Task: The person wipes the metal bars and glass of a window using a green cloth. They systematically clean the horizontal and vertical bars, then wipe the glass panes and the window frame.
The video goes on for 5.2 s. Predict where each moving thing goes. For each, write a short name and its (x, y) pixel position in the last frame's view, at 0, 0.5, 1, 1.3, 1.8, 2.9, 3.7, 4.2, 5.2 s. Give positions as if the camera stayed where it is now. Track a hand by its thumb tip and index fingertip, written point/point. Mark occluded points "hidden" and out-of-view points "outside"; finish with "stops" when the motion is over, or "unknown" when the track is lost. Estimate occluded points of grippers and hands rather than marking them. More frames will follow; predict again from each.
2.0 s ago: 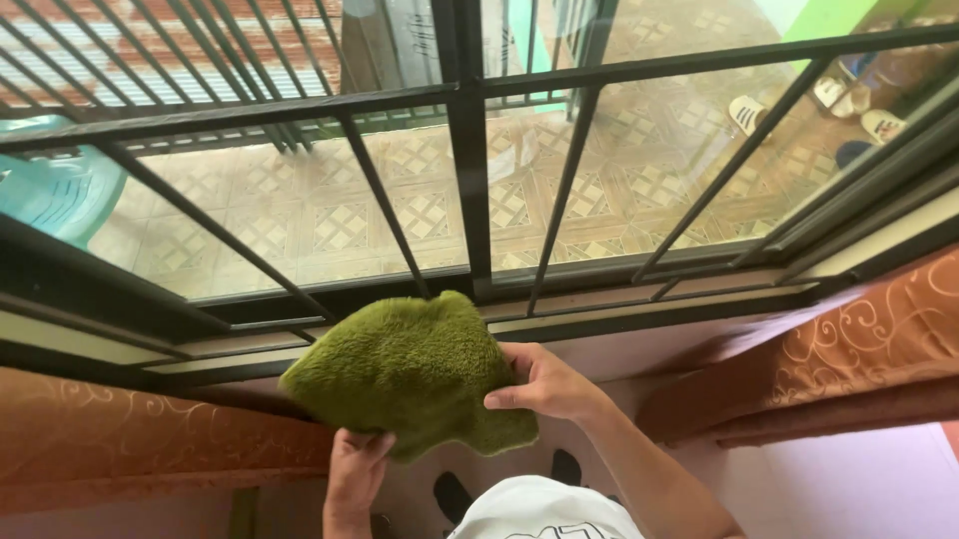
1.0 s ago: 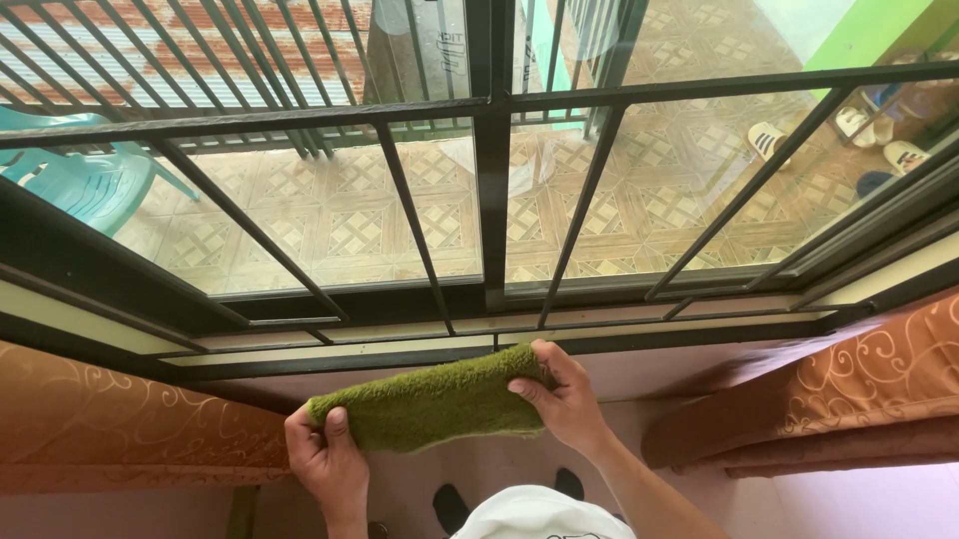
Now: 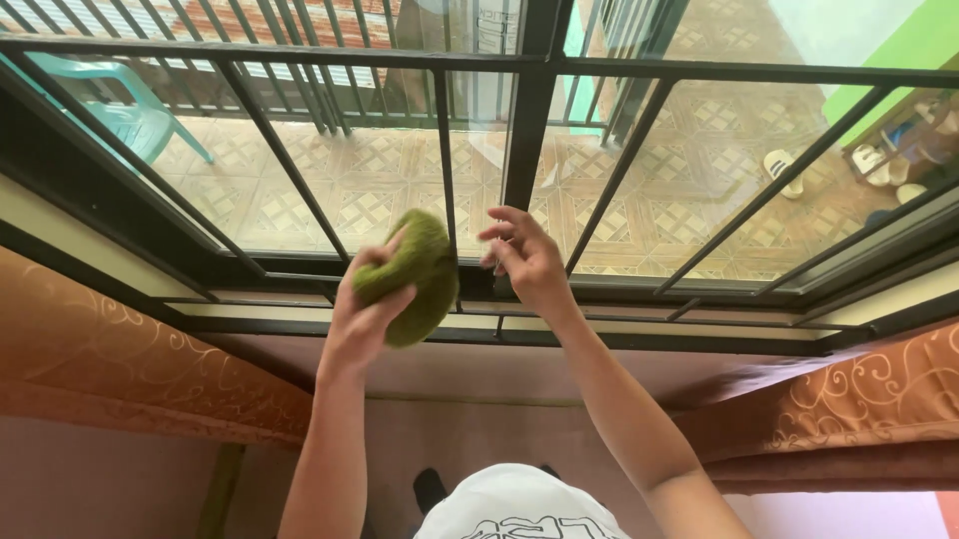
green cloth: (415, 274) (437, 228) (415, 176) (402, 143) outside (463, 238) (511, 189) (605, 175) (679, 193)
left hand: (413, 289)/(399, 272) (396, 230)/(377, 189) (385, 166)/(358, 179) (413, 149)/(376, 136) unknown
right hand: (496, 243)/(492, 206) (502, 227)/(503, 208) (449, 194)/(460, 155) (442, 157)/(480, 118) outside (518, 261)/(516, 237) (619, 246)/(620, 228) (657, 174)/(678, 180) (746, 177)/(754, 189)

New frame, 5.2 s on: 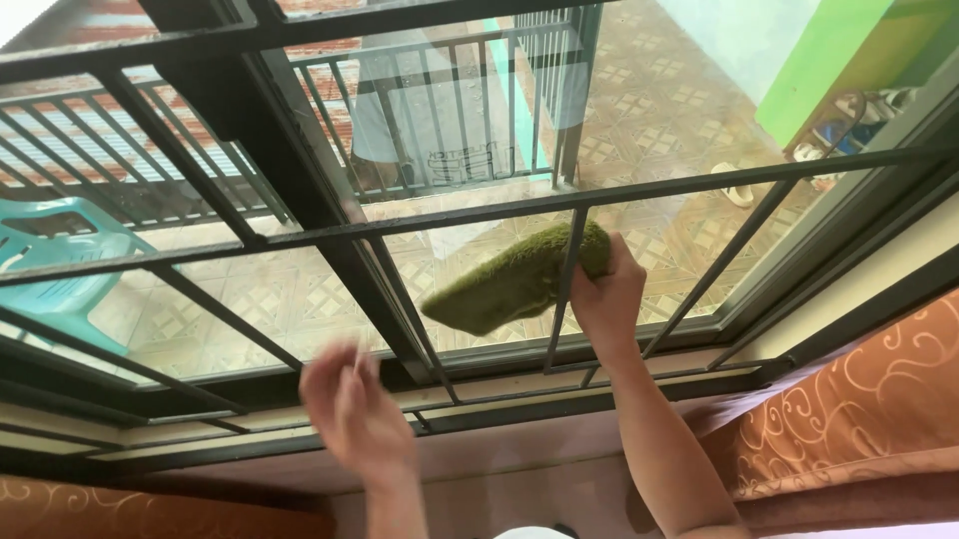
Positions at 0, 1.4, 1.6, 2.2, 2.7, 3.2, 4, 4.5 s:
green cloth: (514, 279) (484, 159) (505, 227) (504, 148) (523, 202) (524, 312) (515, 329) (476, 348)
left hand: (354, 371)/(359, 347) (485, 176)/(420, 123) (503, 250)/(466, 227) (492, 165)/(430, 117) (526, 228)/(477, 178) (538, 314)/(487, 286) (515, 343)/(485, 316) (482, 426)/(488, 406)
right hand: (572, 254)/(581, 264) (511, 188)/(553, 135) (519, 260)/(553, 223) (516, 170)/(572, 122) (541, 244)/(577, 203) (622, 402)/(611, 396) (536, 348)/(550, 323) (485, 339)/(507, 365)

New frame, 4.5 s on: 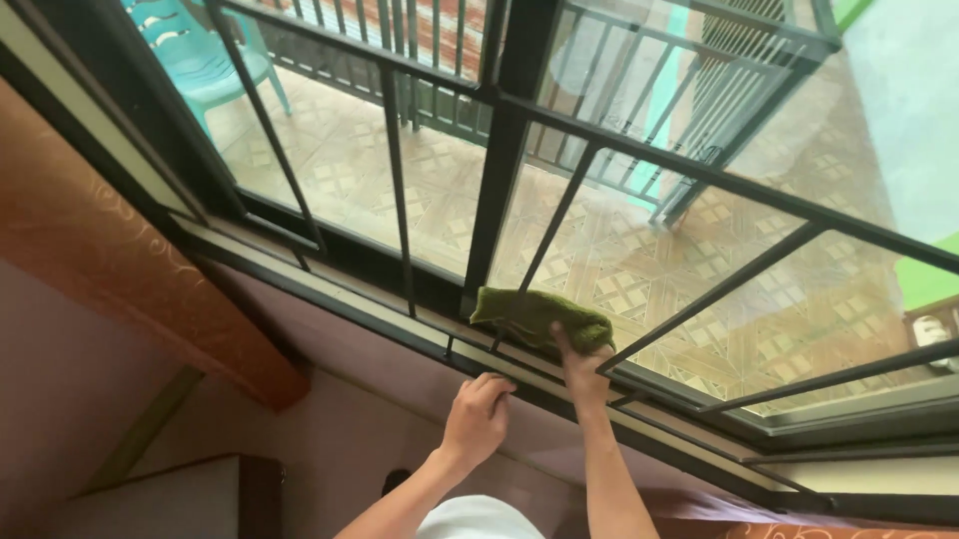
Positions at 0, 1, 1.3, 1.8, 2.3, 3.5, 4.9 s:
green cloth: (539, 319) (562, 311) (584, 329) (632, 349) (636, 362) (720, 401) (703, 375)
left hand: (509, 389)/(524, 375) (550, 357)/(539, 308) (573, 342)/(585, 321) (631, 367)/(653, 370) (578, 383)/(623, 366) (564, 375)/(575, 383) (564, 369)/(573, 379)
right hand: (553, 316)/(558, 350) (596, 332)/(594, 340) (584, 410)/(596, 375) (679, 382)/(688, 370) (687, 383)/(682, 407) (807, 429)/(830, 449) (690, 366)/(740, 381)

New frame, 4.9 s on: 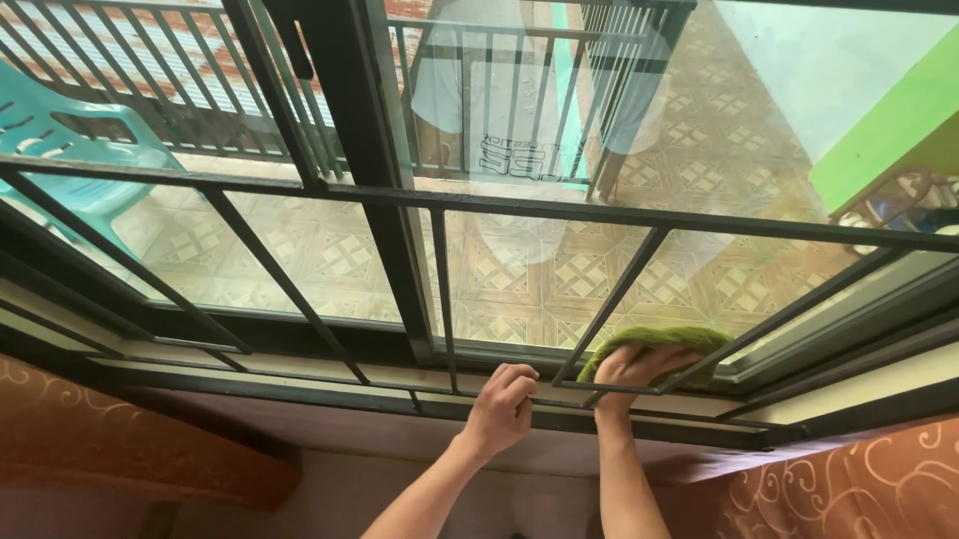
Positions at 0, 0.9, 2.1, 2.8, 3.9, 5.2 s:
green cloth: (655, 347) (613, 360) (544, 353) (482, 311) (527, 373) (651, 434)
left hand: (520, 389)/(531, 396) (588, 389)/(584, 362) (563, 353)/(493, 336) (537, 297)/(457, 285) (499, 378)/(500, 359) (728, 460)/(730, 426)
right hand: (641, 342)/(688, 343) (618, 352)/(656, 345) (597, 361)/(592, 347) (622, 322)/(593, 311) (629, 369)/(607, 370) (691, 471)/(665, 450)

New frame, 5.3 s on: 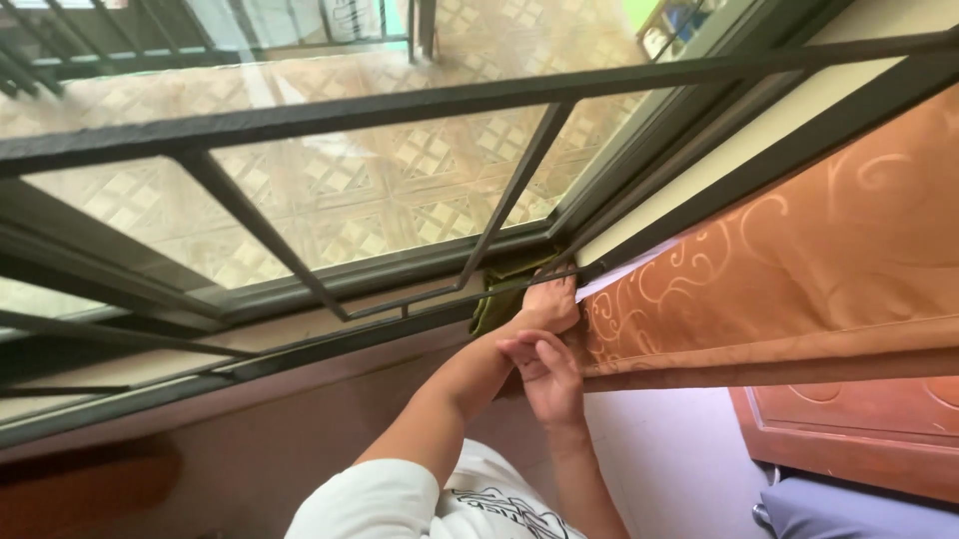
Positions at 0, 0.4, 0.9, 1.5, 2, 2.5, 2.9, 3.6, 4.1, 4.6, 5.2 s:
green cloth: (512, 290) (474, 297) (274, 376) (183, 349) outside outside outside (109, 368) outside outside (105, 364)
left hand: (567, 299)/(572, 269) (514, 315)/(528, 281) (290, 388)/(298, 373) (202, 374)/(194, 346) (26, 392)/outside outside outside (152, 369)/(151, 355) outside outside (160, 369)/(169, 347)
right hand: (541, 344)/(518, 332) (527, 342)/(511, 332) (362, 377)/(353, 375) (280, 401)/(268, 390) (179, 374)/(180, 378) (198, 358)/(207, 368) (142, 375)/(164, 380) (162, 366)/(171, 381) (172, 367)/(181, 379) (191, 364)/(196, 359) (187, 364)/(207, 354)

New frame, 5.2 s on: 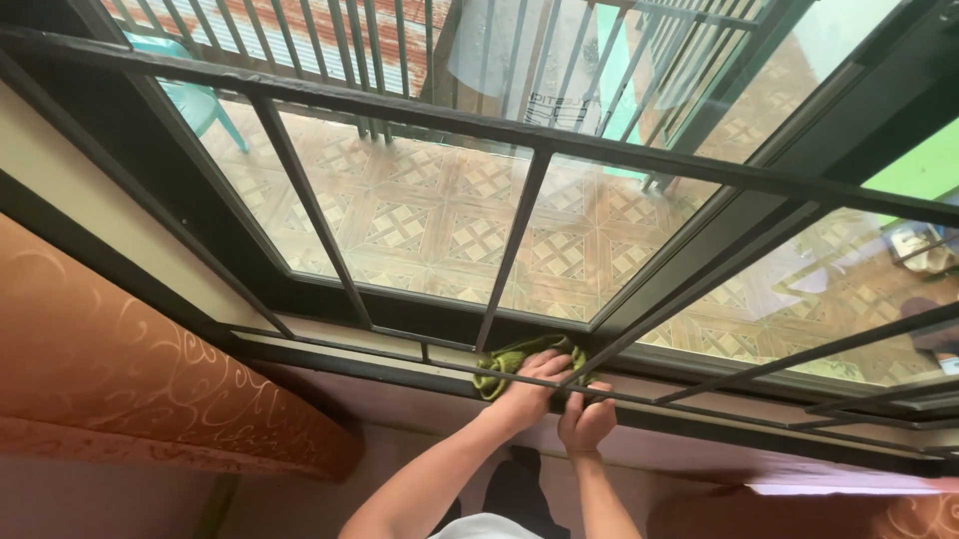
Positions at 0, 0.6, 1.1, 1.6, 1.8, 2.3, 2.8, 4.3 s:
green cloth: (520, 365) (273, 343) (124, 294) outside outside (43, 169) (65, 79) (212, 106)
left hand: (557, 386)/(575, 372) (277, 360)/(287, 335) (162, 297)/(100, 289) outside outside (61, 189)/(12, 164) (129, 32)/(138, 33) (237, 108)/(231, 93)

